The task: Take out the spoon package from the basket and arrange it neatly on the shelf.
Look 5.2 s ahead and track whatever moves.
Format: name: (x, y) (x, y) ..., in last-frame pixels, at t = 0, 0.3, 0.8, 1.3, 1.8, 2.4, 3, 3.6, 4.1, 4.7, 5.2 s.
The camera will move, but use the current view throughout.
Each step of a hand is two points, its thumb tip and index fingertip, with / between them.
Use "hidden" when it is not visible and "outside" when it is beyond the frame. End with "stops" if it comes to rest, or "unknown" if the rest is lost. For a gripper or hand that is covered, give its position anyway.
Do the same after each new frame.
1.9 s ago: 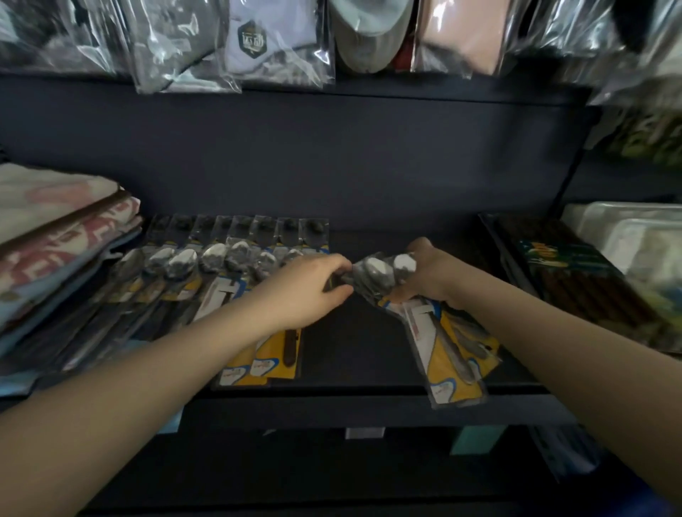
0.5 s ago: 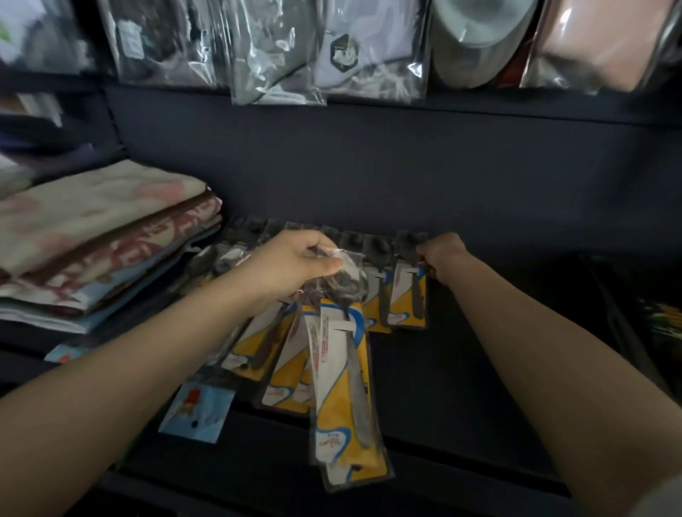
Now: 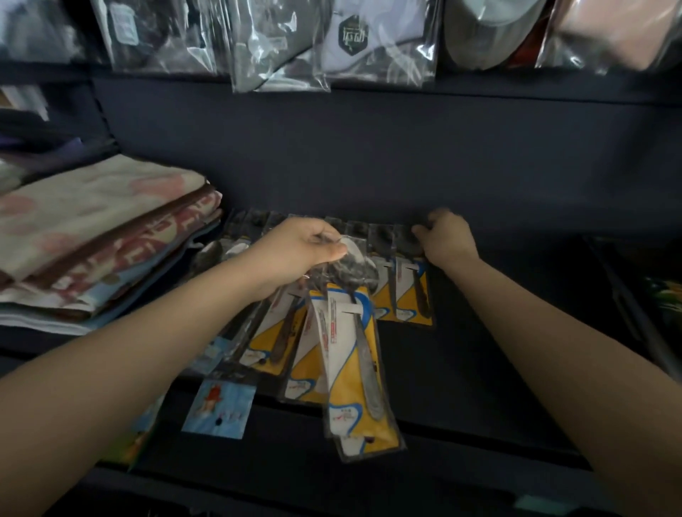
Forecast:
yellow-carded spoon package: (411, 279) (410, 307) stops
yellow-carded spoon package: (354, 352) (375, 350) (400, 321) (380, 341) (375, 335) (369, 327) stops
yellow-carded spoon package: (364, 360) (361, 346) (331, 356) (313, 362) (375, 356) (409, 333) (427, 336) (418, 327) stops
left hand: (350, 246)/(351, 245) (376, 237)/(370, 240) (315, 249)/(325, 256) (288, 255)/(298, 260) (342, 236)/(351, 250) (362, 394)/(376, 323) (376, 380)/(376, 310) (339, 418)/(338, 322) (204, 375)/(229, 294) (193, 369)/(225, 317) (241, 393)/(280, 322)
right hand: (417, 223)/(427, 226) (370, 268)/(371, 261) (416, 254)/(415, 255) (396, 284)/(391, 293) (349, 248)/(344, 255) (430, 284)/(424, 290) (438, 289)/(444, 264) (357, 363)/(372, 300) (278, 345)/(298, 283) (219, 372)/(267, 289) (265, 362)/(311, 306)

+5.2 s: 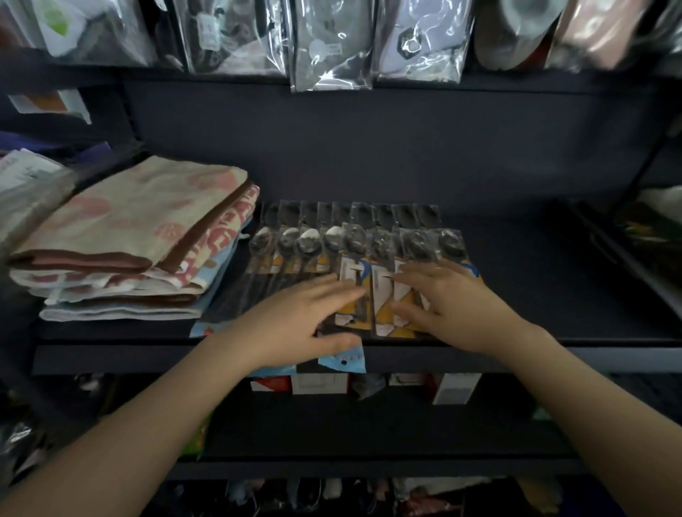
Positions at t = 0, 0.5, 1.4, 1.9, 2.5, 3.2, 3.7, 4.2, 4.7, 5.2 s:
yellow-carded spoon package: (462, 269) (462, 269) (462, 269) (466, 284) (489, 290) (458, 282) (468, 286) (472, 281) (460, 282) (459, 284)
left hand: (361, 336)/(371, 280) (388, 331)/(402, 294) (436, 329)/(429, 292) (457, 334)/(440, 286) (460, 331)/(450, 282) (461, 342)/(438, 292) (479, 337)/(456, 274) (460, 335)/(441, 270) (467, 311)/(459, 279) (436, 288)/(438, 266)
right hand: (382, 306)/(385, 268) (433, 343)/(414, 277) (439, 337)/(431, 280) (463, 326)/(454, 275) (505, 332)/(487, 294) (453, 325)/(444, 280) (475, 279)/(464, 257) (477, 332)/(454, 268) (459, 317)/(446, 276) (575, 308)/(574, 276)

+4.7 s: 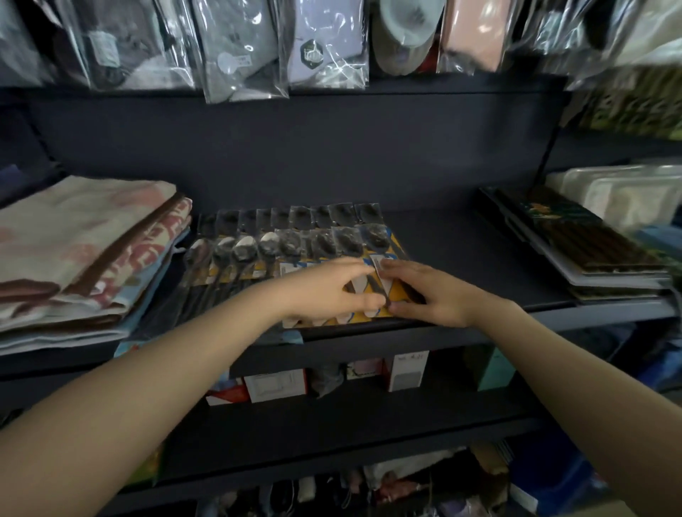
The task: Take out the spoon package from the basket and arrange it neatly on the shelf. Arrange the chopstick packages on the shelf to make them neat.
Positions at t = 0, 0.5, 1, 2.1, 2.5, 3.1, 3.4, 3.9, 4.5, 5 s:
brown chopstick package with green label: (570, 229) (570, 229) (570, 229) (564, 204) (463, 249) (502, 260) (513, 265) (512, 273) (491, 264) (495, 269)
brown chopstick package with green label: hidden (573, 255) (573, 255) (573, 255) (573, 237) (575, 237) (578, 244) (608, 208) (510, 247) (517, 251)
brown chopstick package with green label: hidden hidden hidden (609, 293) (609, 293) (609, 293) (609, 293) (609, 293) (593, 251) (599, 248)
left hand: (385, 298)/(383, 270) (349, 280)/(353, 260) (542, 309)/(533, 283) (541, 198)/(527, 209) (469, 227)/(463, 228) (502, 242)/(499, 248) (507, 243)/(513, 249) (488, 223)/(484, 247) (504, 229)/(494, 235) (515, 240)/(493, 247)
right hand: (387, 306)/(376, 268) (472, 285)/(473, 257) (640, 292)/(636, 252) (619, 192)/(604, 199) (542, 260)/(551, 248) (567, 276)/(564, 256) (575, 264)/(564, 254) (657, 169)/(669, 172) (597, 321)/(564, 257) (618, 284)/(596, 238)

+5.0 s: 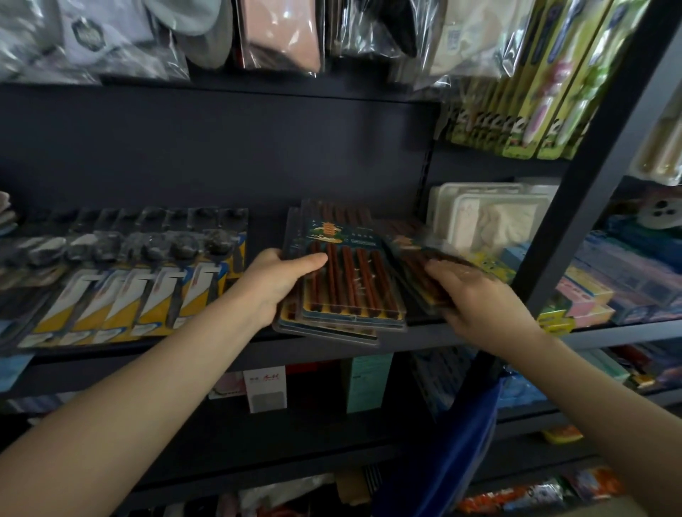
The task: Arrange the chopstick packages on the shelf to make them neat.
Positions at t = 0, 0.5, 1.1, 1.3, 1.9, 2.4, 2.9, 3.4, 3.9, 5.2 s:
brown chopstick package with green label: (325, 284) (307, 272) (328, 286) (341, 288) (354, 165) (370, 164) (364, 168) (360, 250) (396, 266) (413, 261)
brown chopstick package with green label: (345, 264) (325, 262) (349, 276) (358, 279) (365, 162) (376, 162) (367, 167) (362, 243) (397, 256) (418, 253)
brown chopstick package with green label: (424, 264) (365, 252) (363, 266) (370, 270) (373, 157) (382, 158) (371, 163) (363, 235) (399, 245) (421, 243)
left hand: (330, 253)/(319, 259) (307, 210)/(303, 248) (332, 255)/(321, 261) (336, 260)/(328, 247) (351, 235)/(292, 147) (375, 148)/(303, 75) (367, 154)/(312, 98) (344, 223)/(329, 211) (386, 243)/(373, 254) (376, 220)/(381, 211)
right hand: (439, 303)/(423, 254) (338, 309)/(348, 264) (369, 253)/(363, 262) (368, 247)/(355, 262) (364, 186)/(377, 167) (390, 132)/(405, 84) (395, 110)/(405, 102) (364, 219)/(362, 244) (406, 236)/(421, 251) (430, 293)/(402, 247)

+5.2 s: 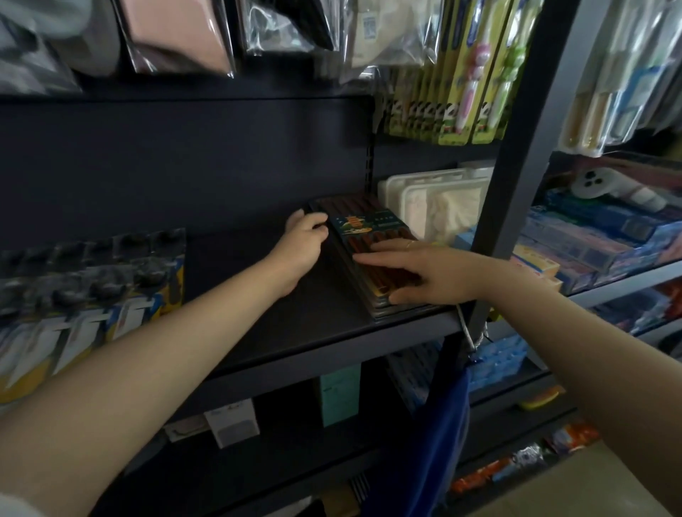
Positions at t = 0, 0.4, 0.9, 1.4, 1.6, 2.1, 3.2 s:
left hand: (321, 226)/(326, 215) (343, 307)/(353, 287) (251, 355)/(252, 318) (29, 433)/(6, 354) outside outside/(16, 355) outside/(24, 359)
right hand: (384, 297)/(349, 253) (389, 310)/(347, 286) (339, 339)/(295, 285) (69, 406)/(57, 355) (58, 402)/(53, 354) outside (25, 406)/(33, 353)

